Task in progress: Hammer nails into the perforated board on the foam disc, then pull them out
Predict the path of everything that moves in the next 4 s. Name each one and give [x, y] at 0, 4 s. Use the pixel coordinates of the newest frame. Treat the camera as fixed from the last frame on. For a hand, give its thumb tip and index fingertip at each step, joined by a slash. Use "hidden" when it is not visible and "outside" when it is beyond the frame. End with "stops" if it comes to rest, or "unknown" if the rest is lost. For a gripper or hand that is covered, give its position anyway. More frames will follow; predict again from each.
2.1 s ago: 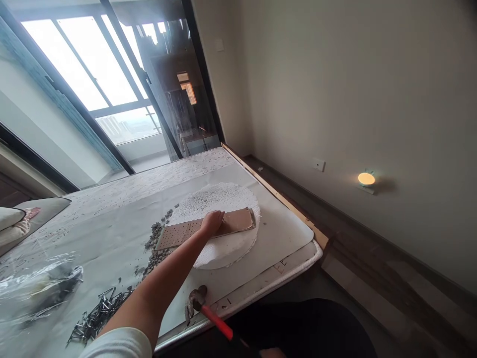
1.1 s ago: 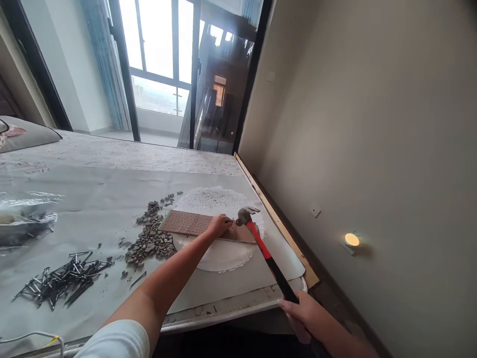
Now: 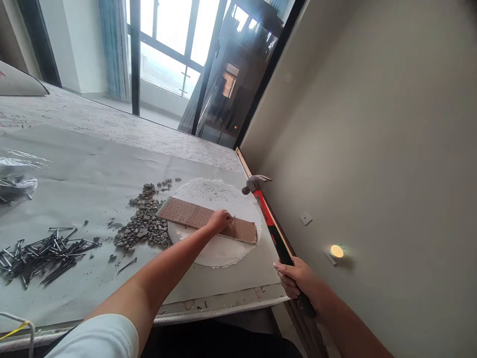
left hand: [230, 220]/[231, 225] [240, 214]/[231, 221]

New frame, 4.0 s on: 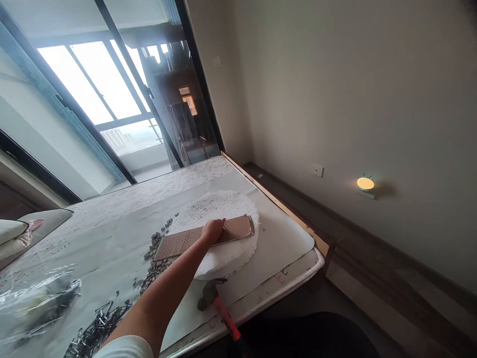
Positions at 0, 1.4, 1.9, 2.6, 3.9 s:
claw hammer with red and black handle: hidden [235, 282] [209, 245] [208, 241] [221, 286]
left hand: [224, 219]/[221, 230] [208, 225]/[210, 228] [202, 219]/[203, 225] [197, 218]/[200, 224] [183, 216]/[187, 219]

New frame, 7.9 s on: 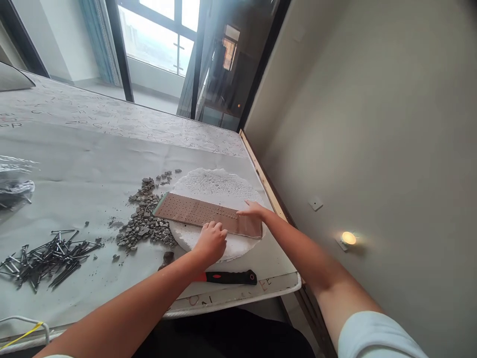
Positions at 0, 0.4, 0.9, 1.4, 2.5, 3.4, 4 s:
left hand: [224, 240]/[224, 239] [225, 242]/[228, 234] [224, 244]/[228, 235] [216, 236]/[215, 222] [209, 219]/[210, 212] [211, 227]/[211, 232] [210, 227]/[211, 233]
right hand: [238, 215]/[243, 202] [237, 226]/[236, 225] [234, 223]/[234, 223] [216, 221]/[217, 222] [215, 210]/[212, 212] [220, 219]/[219, 219] [217, 217]/[217, 212]

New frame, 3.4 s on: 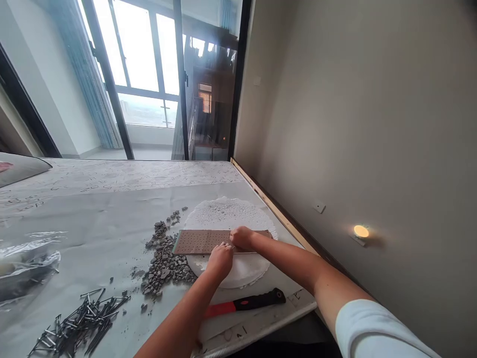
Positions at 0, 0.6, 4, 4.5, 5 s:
left hand: [230, 252]/[231, 257] [229, 251]/[232, 258] [224, 243]/[227, 241] [224, 244]/[227, 242] [229, 242]/[231, 240]

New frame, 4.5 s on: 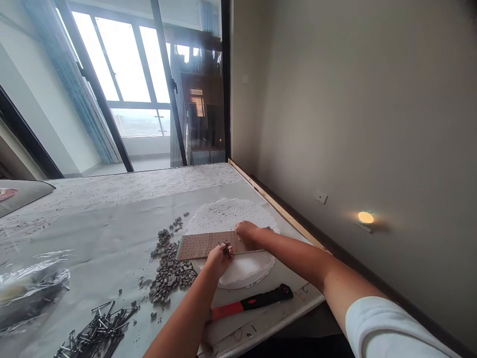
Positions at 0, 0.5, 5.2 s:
right hand: [242, 241]/[240, 237] [231, 240]/[229, 240] [252, 240]/[249, 235]

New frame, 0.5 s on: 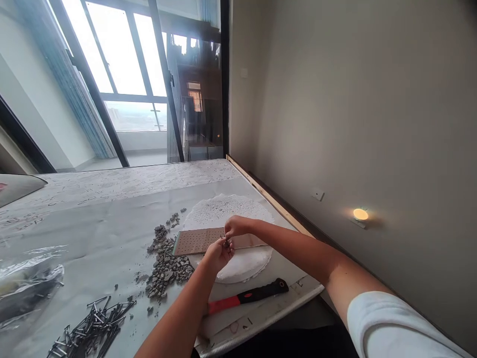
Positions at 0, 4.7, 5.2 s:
right hand: [227, 236]/[226, 236] [248, 236]/[245, 231] [242, 221]/[240, 222]

